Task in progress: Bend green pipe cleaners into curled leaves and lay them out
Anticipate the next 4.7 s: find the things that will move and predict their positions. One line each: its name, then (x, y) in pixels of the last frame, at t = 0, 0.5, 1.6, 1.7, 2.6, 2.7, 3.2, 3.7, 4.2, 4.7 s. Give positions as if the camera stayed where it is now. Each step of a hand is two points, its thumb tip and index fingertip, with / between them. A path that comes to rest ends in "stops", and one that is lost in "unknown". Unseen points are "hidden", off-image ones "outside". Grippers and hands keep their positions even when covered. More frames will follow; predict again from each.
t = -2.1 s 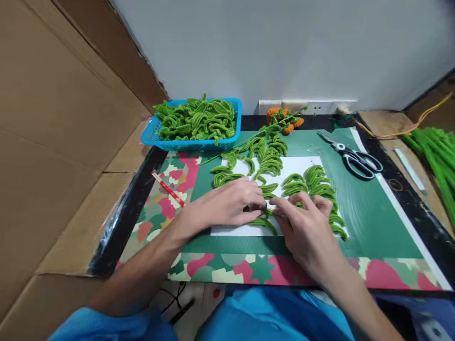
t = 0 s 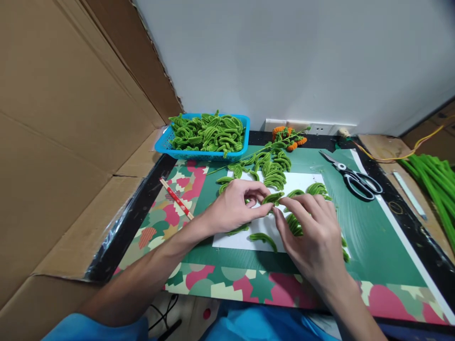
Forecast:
curled green pipe cleaner leaf: (272, 198) (270, 197) (270, 199) (270, 198) (273, 198) (273, 198) (267, 217) (264, 225) (266, 231) (267, 231)
left hand: (275, 207)/(271, 204) (274, 205)/(271, 209) (278, 209)/(274, 207) (279, 209)/(275, 204) (271, 205)/(276, 196) (269, 204)/(273, 199) (267, 217)/(266, 220) (266, 227)/(263, 226) (265, 238)/(266, 232) (266, 234)/(269, 233)
right hand: (278, 208)/(277, 205) (279, 203)/(274, 210) (281, 202)/(278, 202) (283, 201)/(279, 201) (282, 200)/(281, 207) (279, 201)/(280, 210) (273, 241)/(272, 235) (276, 247)/(273, 240) (271, 251)/(267, 242) (272, 244)/(269, 247)

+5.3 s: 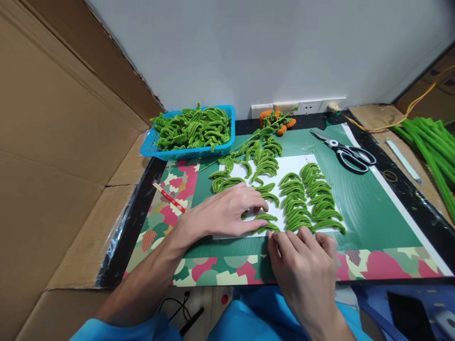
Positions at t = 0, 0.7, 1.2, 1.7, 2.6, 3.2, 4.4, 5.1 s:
curled green pipe cleaner leaf: (271, 198) (271, 198) (265, 197) (262, 192) (256, 183) (258, 182) (254, 183) (263, 187)
left hand: (268, 223)/(265, 219) (263, 208)/(260, 207) (261, 201)/(260, 196) (258, 194)/(258, 196) (263, 185)/(265, 188) (264, 185)/(270, 187) (262, 184)/(264, 187) (259, 187)/(265, 190)
right hand: (274, 234)/(277, 253) (279, 194)/(281, 200) (272, 197)/(278, 203) (263, 197)/(269, 199) (269, 186)/(270, 197) (268, 188)/(263, 183) (268, 185)/(266, 184) (274, 182)/(264, 190)

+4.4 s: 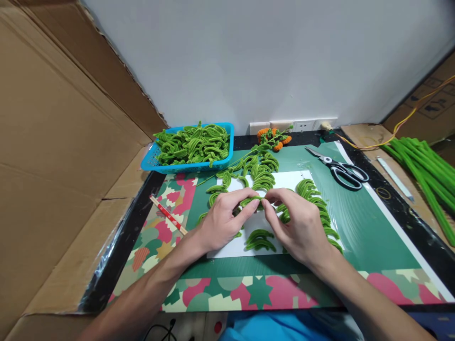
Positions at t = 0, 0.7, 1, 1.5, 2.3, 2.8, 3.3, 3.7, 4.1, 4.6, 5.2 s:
curled green pipe cleaner leaf: (252, 200) (261, 204) (257, 200) (256, 198) (259, 198) (257, 197) (256, 215) (260, 223) stops
curled green pipe cleaner leaf: (264, 205) (264, 205) (264, 205) (264, 205) (264, 205) (264, 205) (264, 205) (264, 205) (264, 205) (259, 207) (253, 195)
left hand: (260, 202)/(262, 204) (257, 204)/(263, 207) (258, 205)/(263, 202) (256, 204)/(267, 192) (261, 201)/(268, 195) (260, 201)/(266, 193) (254, 217)/(257, 215) (261, 226)/(259, 223) (260, 221)/(263, 224) (247, 195)/(250, 199) (256, 195)/(250, 204)
right hand: (266, 203)/(263, 202) (272, 199)/(262, 207) (269, 200)/(266, 205) (269, 200)/(265, 204) (268, 200)/(265, 207) (269, 203)/(267, 207) (263, 213)/(270, 220) (289, 189)/(292, 202) (277, 203)/(276, 207) (261, 208)/(260, 209) (259, 195)/(254, 197)

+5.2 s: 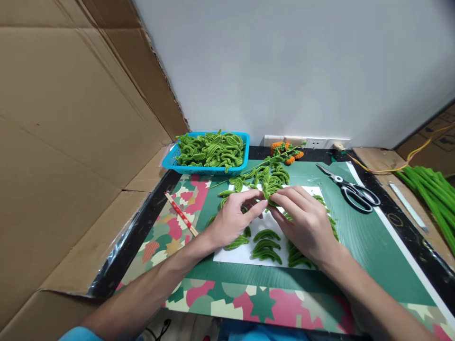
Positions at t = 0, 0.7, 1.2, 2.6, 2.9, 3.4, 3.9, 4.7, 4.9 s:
curled green pipe cleaner leaf: (267, 202) (263, 210) (268, 199) (266, 200) (263, 204) (270, 211) (268, 217) (267, 226) (267, 226)
left hand: (270, 203)/(263, 211) (271, 198)/(268, 212) (272, 207)/(268, 199) (273, 204)/(269, 203) (266, 208)/(266, 206) (264, 214)/(265, 213) (262, 219)/(261, 220) (267, 220)/(267, 226) (265, 216)/(265, 220)
right hand: (272, 203)/(268, 205) (275, 205)/(260, 198) (277, 203)/(272, 203) (280, 204)/(270, 208) (274, 207)/(272, 210) (275, 213)/(272, 212) (272, 219)/(270, 218) (276, 208)/(267, 212) (271, 211)/(270, 218)

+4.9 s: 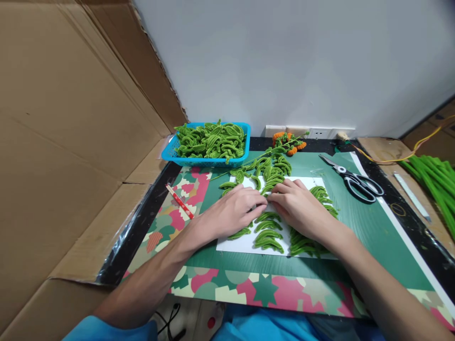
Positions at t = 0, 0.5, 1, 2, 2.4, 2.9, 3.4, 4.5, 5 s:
curled green pipe cleaner leaf: (268, 190) (272, 188) (273, 190) (273, 199) (268, 206) stops
curled green pipe cleaner leaf: hidden hidden hidden hidden hidden (273, 183) (273, 186) (273, 199) (271, 200)
left hand: (266, 206)/(266, 211) (265, 189)/(263, 188) (262, 191)/(264, 193) (267, 200)/(266, 202) (263, 206)/(262, 208) (267, 204)/(270, 206) (264, 197)/(269, 195) (265, 199)/(268, 201) (265, 198)/(267, 201)
right hand: (272, 201)/(271, 209) (279, 196)/(274, 199) (277, 192)/(278, 192) (274, 201)/(274, 201) (271, 204)/(272, 207) (279, 189)/(278, 190) (278, 190)/(275, 192) (279, 191)/(269, 196) (277, 191)/(271, 197)

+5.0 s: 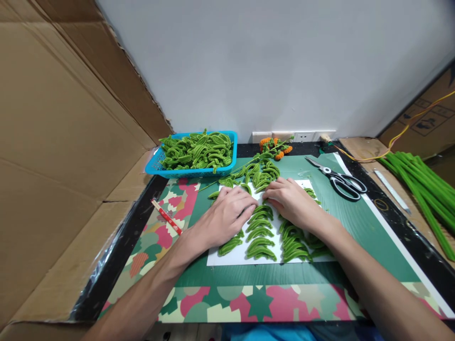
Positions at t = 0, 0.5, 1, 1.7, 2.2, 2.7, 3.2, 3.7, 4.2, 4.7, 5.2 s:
curled green pipe cleaner leaf: hidden (263, 186) (263, 186) (263, 186) (263, 186) (263, 186) (263, 186) (257, 192) stops
left hand: (255, 207)/(258, 209) (250, 201)/(257, 202) (258, 205)/(260, 199) (250, 201)/(254, 203) (250, 201)/(253, 203) (242, 194)/(248, 194) (244, 197)/(252, 197) (247, 200)/(253, 201) (247, 202)/(254, 203) (251, 206)/(258, 204) (234, 195)/(245, 193)
right hand: (268, 198)/(262, 204) (286, 183)/(280, 183) (270, 201)/(260, 196) (257, 204)/(254, 208) (258, 201)/(253, 207) (289, 179)/(287, 185) (280, 180)/(277, 178) (266, 191)/(265, 195) (265, 195)/(263, 199) (308, 167)/(306, 172) (300, 176)/(300, 176)

